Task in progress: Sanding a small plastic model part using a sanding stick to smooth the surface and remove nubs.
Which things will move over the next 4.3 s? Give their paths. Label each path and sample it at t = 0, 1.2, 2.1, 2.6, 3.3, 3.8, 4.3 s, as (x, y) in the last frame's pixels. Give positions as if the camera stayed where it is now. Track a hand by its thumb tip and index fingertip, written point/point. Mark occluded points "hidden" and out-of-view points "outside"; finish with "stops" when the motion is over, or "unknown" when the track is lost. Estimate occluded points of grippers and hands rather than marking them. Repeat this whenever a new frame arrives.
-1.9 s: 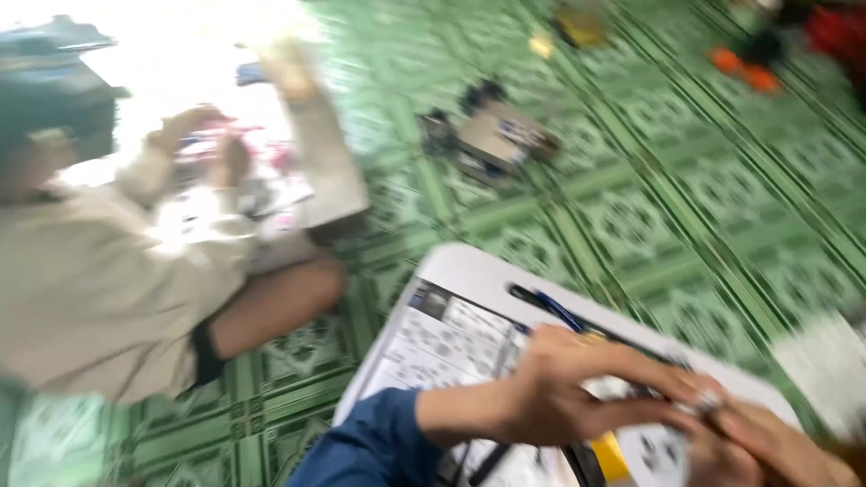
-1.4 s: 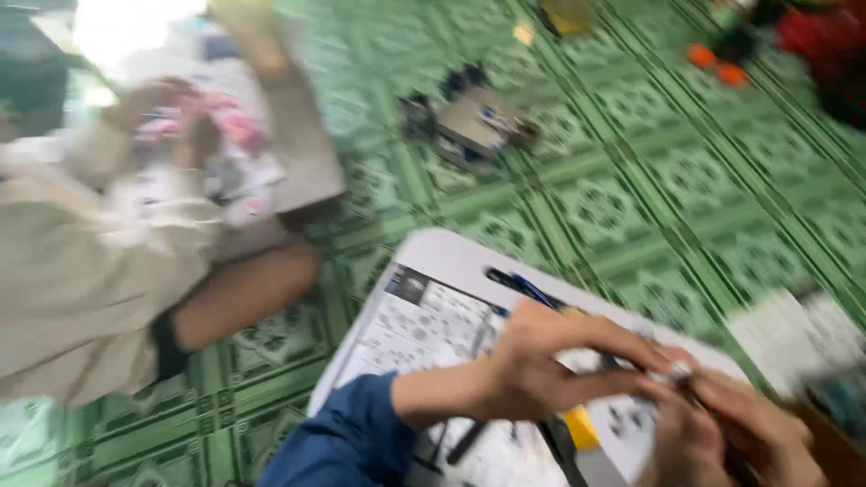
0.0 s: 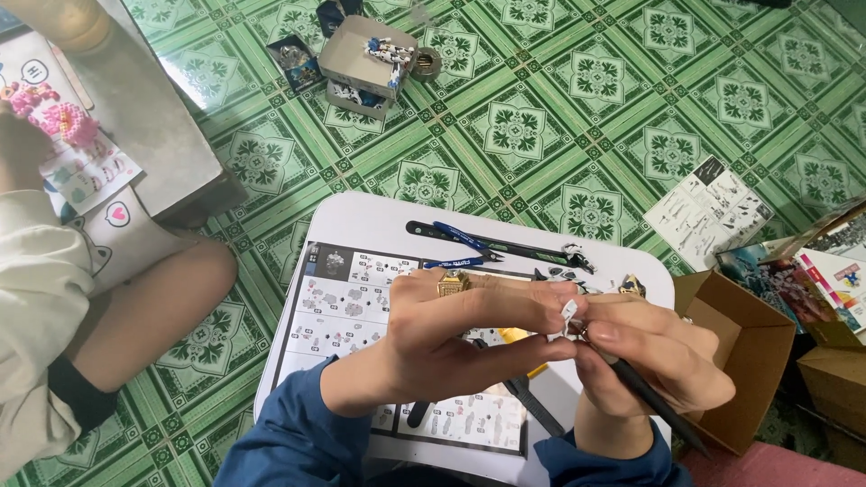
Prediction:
small white plastic model part: (568, 318) (582, 329) stops
black hobby knife: (647, 394) (679, 402) (671, 395) (678, 389) (670, 393) stops
left hand: (567, 350)/(553, 322) (570, 357)/(563, 331) stops
right hand: (578, 352)/(604, 333) (627, 372)/(620, 341) (621, 368)/(610, 341) (620, 366)/(610, 339) (620, 364)/(615, 339) (617, 362)/(611, 340) (626, 368)/(613, 342)

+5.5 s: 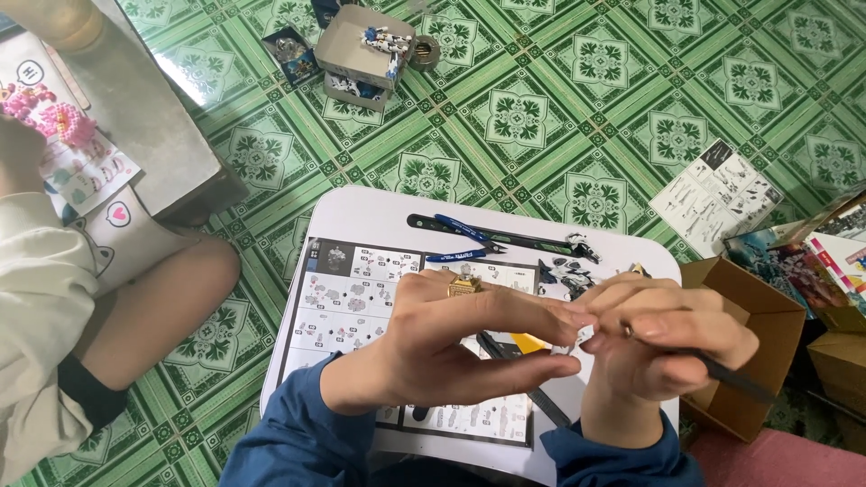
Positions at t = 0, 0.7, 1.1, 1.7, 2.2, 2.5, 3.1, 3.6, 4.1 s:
black hobby knife: (704, 364) (690, 360) (675, 379) (669, 372) (661, 377) (656, 379) (655, 378) (684, 420) (647, 427)
left hand: (570, 371)/(560, 336) (567, 349)/(567, 324) (572, 354)/(562, 323) (564, 354)/(559, 323) (555, 346)/(555, 330) (552, 345)/(550, 331) (554, 335)/(551, 323) (549, 332)/(549, 316) (560, 352)/(546, 341)
right hand: (686, 376)/(645, 333) (628, 303)/(627, 280) (598, 340)/(601, 304) (600, 338)/(601, 312) (593, 345)/(607, 332) (588, 343)/(607, 331) (589, 337)/(608, 324) (666, 394)/(670, 358) (621, 399)/(620, 371)

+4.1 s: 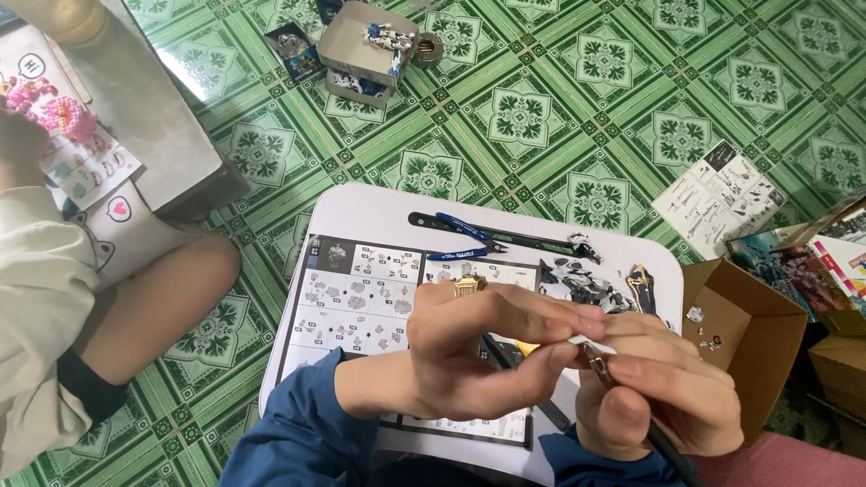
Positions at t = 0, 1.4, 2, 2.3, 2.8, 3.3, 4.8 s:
black hobby knife: (652, 430) (650, 423) (645, 423) (645, 423) (648, 422) (643, 421) (639, 418)
right hand: (627, 402)/(625, 373) (627, 413)/(620, 371) (620, 402)/(630, 368) (624, 410)/(629, 371) (635, 420)/(639, 377) (617, 402)/(633, 366) (617, 406)/(625, 368)

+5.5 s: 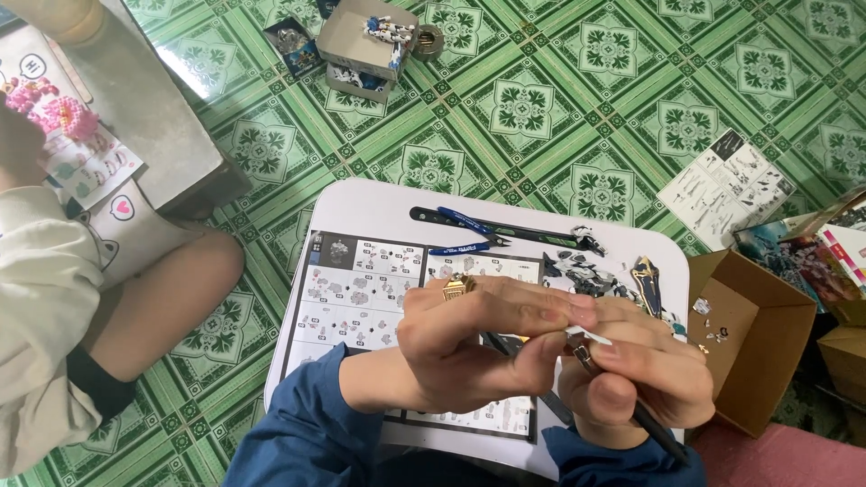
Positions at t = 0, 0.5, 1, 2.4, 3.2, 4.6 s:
small white plastic model part: (587, 334) (587, 330) (589, 338) (600, 308) (596, 315) (573, 326)
black hobby knife: (636, 411) (635, 408) (638, 410) (662, 372) (663, 366) (635, 392)
left hand: (567, 337)/(552, 325) (570, 338)/(547, 324) (571, 346)/(548, 333) (521, 299)/(509, 297) (564, 323)/(570, 312) (565, 350)/(561, 316)
right hand: (611, 396)/(612, 355) (627, 401)/(623, 353) (622, 403)/(620, 356) (631, 318)/(627, 300) (619, 325)/(613, 301) (593, 353)/(613, 348)

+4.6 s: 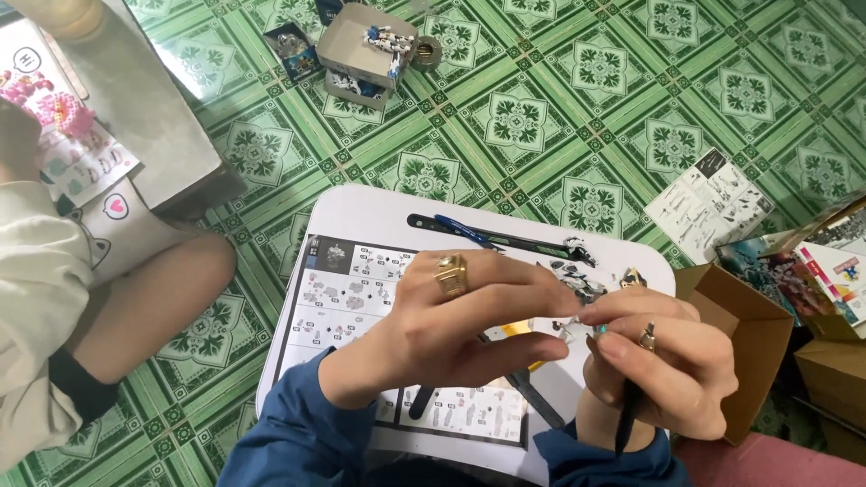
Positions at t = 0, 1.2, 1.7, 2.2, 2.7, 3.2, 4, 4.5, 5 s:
small white plastic model part: (574, 325) (592, 333) (561, 319) (568, 318) (569, 320) (586, 338) (584, 311) stops
black hobby knife: (632, 390) (642, 385) (659, 416) (628, 399) (627, 398) (649, 382) (632, 382) (634, 380) (636, 399)
left hand: (568, 348)/(565, 315) (565, 335)/(564, 323) (554, 324)/(546, 314) (543, 324)/(537, 320) (551, 327)/(543, 317) (570, 344)/(570, 340) (562, 315)/(570, 305) (553, 308)/(558, 297) (551, 316)/(552, 294)
right hand: (591, 352)/(611, 347) (603, 340)/(606, 322) (629, 389)/(641, 350) (586, 370)/(606, 341) (587, 366)/(608, 335) (606, 363)/(600, 320) (589, 309)/(606, 296) (590, 317)/(608, 297) (595, 366)/(617, 340)

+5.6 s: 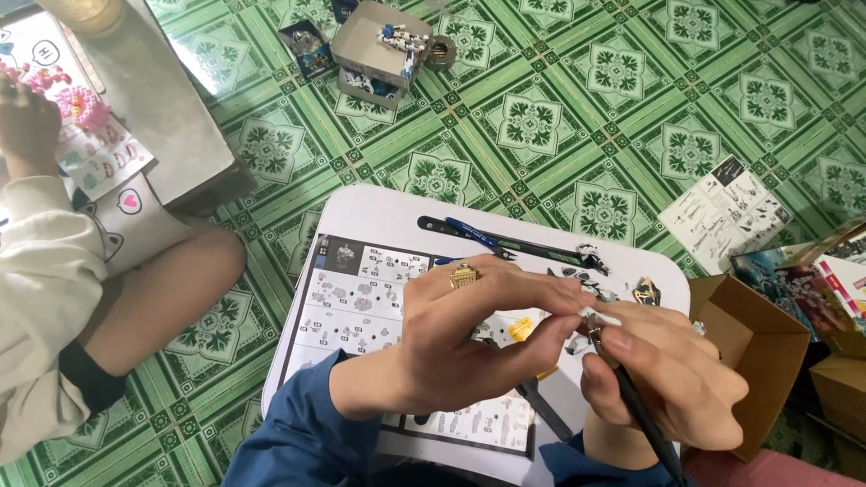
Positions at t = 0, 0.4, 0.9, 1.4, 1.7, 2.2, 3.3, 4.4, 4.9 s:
small white plastic model part: (598, 317) (596, 319) (594, 326) (600, 328) (596, 324) (599, 320) (600, 338) (571, 349) (560, 360)
black hobby knife: (636, 405) (633, 406) (690, 405) (634, 377) (641, 379) (649, 375) (665, 388) (689, 410) (676, 433)
left hand: (568, 326)/(565, 306) (568, 325)/(564, 303) (572, 328)/(573, 318) (579, 335)/(580, 317) (571, 324)/(578, 313) (564, 316)/(583, 312) (575, 346)/(582, 333) (553, 346)/(567, 336) (549, 344)/(566, 360)
right hand: (589, 367)/(615, 338) (592, 366)/(613, 340) (660, 405)/(666, 351) (600, 328)/(609, 314) (586, 336)/(610, 310) (590, 331)/(616, 306) (613, 353)/(626, 328) (655, 376)/(679, 339) (635, 425)/(653, 391)

